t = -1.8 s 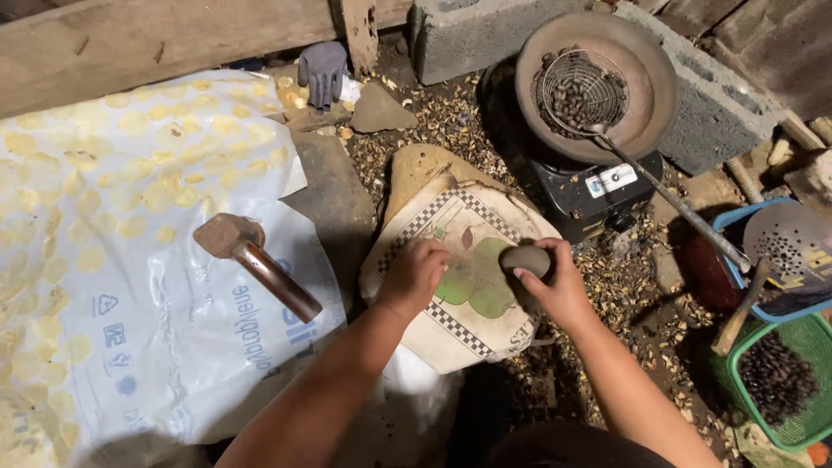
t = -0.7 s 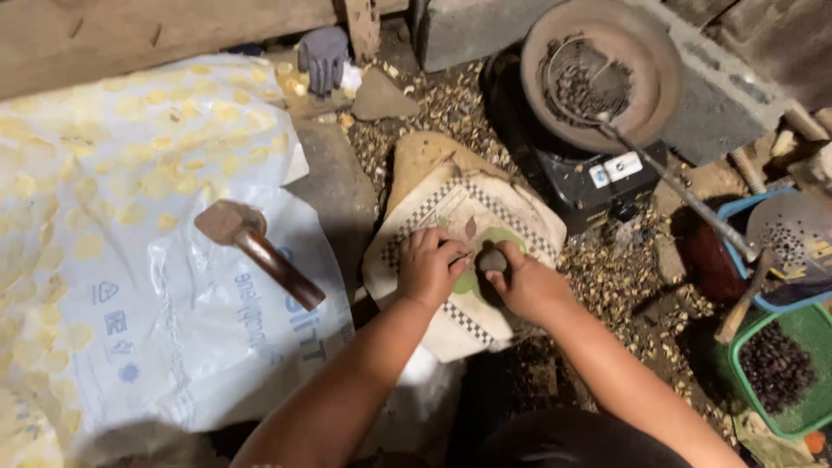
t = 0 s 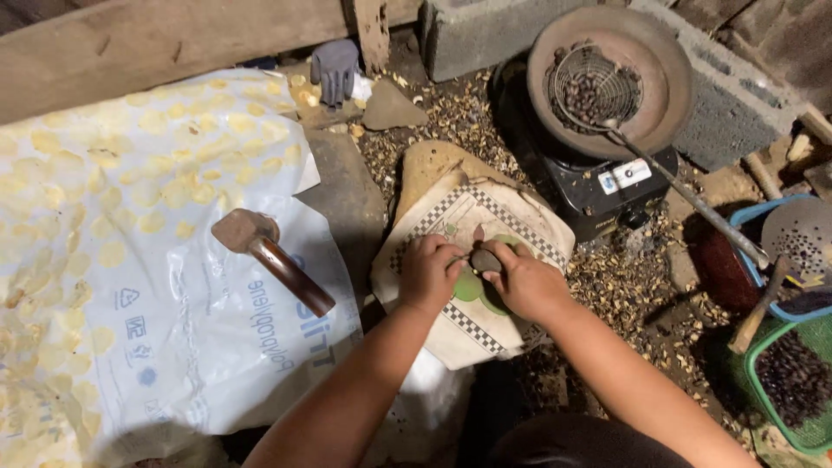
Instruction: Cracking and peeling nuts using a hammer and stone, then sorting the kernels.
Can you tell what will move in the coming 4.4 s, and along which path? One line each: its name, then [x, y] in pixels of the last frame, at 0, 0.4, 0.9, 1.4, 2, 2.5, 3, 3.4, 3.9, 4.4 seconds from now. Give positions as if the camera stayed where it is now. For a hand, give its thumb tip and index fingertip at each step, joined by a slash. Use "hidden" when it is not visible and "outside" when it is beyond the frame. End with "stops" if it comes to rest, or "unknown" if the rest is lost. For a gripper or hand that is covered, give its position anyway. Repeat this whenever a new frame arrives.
round grey stone: [486, 260] [480, 244] [497, 247] [480, 242] [476, 250] [473, 263] [464, 235] [455, 245] [448, 241] [517, 230]
handful of dark roasted nuts: [460, 257] [463, 258] [467, 258] [441, 257] [437, 257] [424, 271] [439, 244] hidden hidden hidden
left hand: [460, 262]/[458, 253] [449, 261]/[454, 247] [468, 267]/[465, 249] [446, 264]/[442, 257] [438, 260]/[439, 252] [432, 272]/[428, 259] [438, 252]/[439, 225] [452, 297]/[418, 242] [451, 300]/[424, 241] [446, 290]/[425, 243]
right hand: [487, 272]/[486, 242] [482, 256]/[482, 230] [496, 264]/[500, 232] [483, 259]/[483, 229] [477, 267]/[477, 235] [477, 278]/[478, 243] [466, 249]/[469, 222] [457, 261]/[456, 231] [449, 256]/[449, 229] [504, 268]/[501, 239]

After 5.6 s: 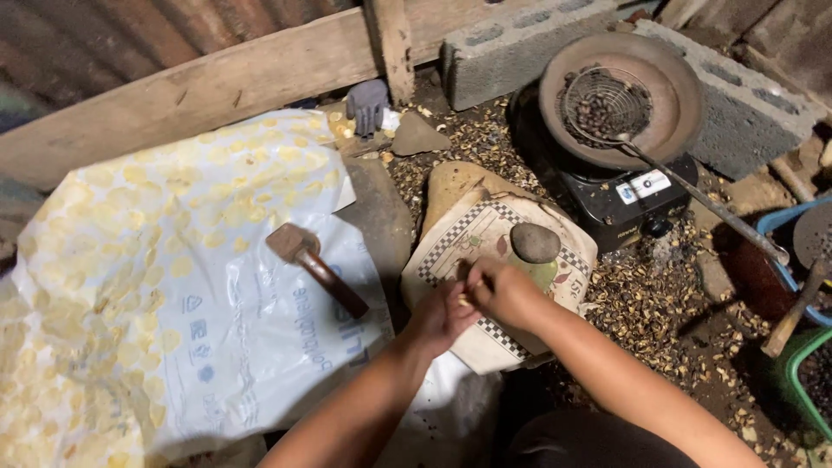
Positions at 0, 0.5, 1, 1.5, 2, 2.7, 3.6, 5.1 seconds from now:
short hammer with brown handle: [312, 264] [312, 264] [342, 252] [359, 186] [342, 209] [332, 206] [317, 244] [283, 214]
handful of pale peeled kernels: [463, 300] [279, 207] hidden hidden hidden hidden [250, 258] hidden
left hand: [466, 284]/[468, 290] [281, 177]/[309, 170] [301, 228]/[301, 214] [327, 213]/[325, 207] [291, 230]/[288, 232] [271, 245]/[270, 240] [256, 256]/[248, 241] [252, 258]/[242, 251]
right hand: [475, 290]/[475, 282] [450, 248]/[443, 235] [342, 260]/[365, 255] [348, 202]/[365, 198] [336, 214]/[364, 206] [329, 223]/[359, 219] [311, 256]/[337, 243] [282, 233]/[310, 225]

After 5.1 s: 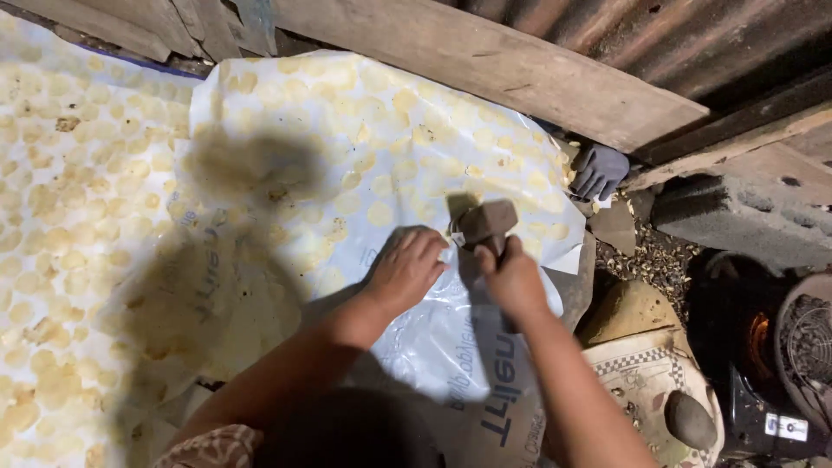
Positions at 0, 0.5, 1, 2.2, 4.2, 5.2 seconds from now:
round grey stone: [690, 420] [690, 420] [690, 420] [690, 420] [690, 420] outside
short hammer with brown handle: [495, 244] [501, 249] [464, 249] [504, 281] stops
handful of dark roasted nuts: hidden hidden hidden hidden [773, 365] [619, 423]
left hand: [444, 265]/[442, 253] [431, 246]/[440, 227] [423, 301]/[398, 239] [381, 294]/[392, 244] [660, 443]/[673, 420] [608, 427]/[626, 419]
right hand: [480, 259]/[502, 266] [480, 252]/[500, 260] [453, 260]/[476, 260] [735, 428]/[733, 416] [764, 369]/[767, 367] outside/[685, 462]

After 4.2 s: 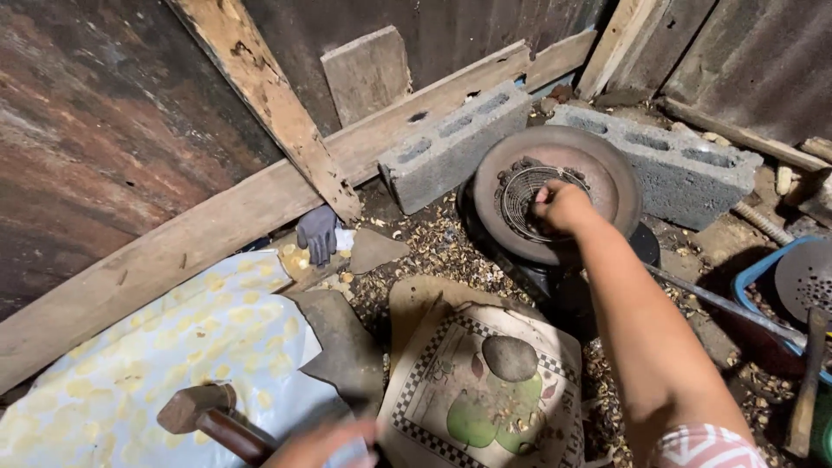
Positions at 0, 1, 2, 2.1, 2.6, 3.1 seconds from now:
round grey stone: [510, 358] [520, 381] [469, 366] stops
handful of dark roasted nuts: [541, 199] [461, 380] [445, 380] [448, 375] [445, 388] [448, 380]
left hand: [384, 434]/[394, 395] [460, 390]/[459, 373] [448, 385]/[445, 374] [455, 384]/[451, 375] [443, 393]/[445, 379] [451, 391]/[444, 378]
right hand: [538, 208]/[541, 203] [510, 399]/[515, 364] [473, 381]/[462, 351] [475, 392]/[464, 359] stops

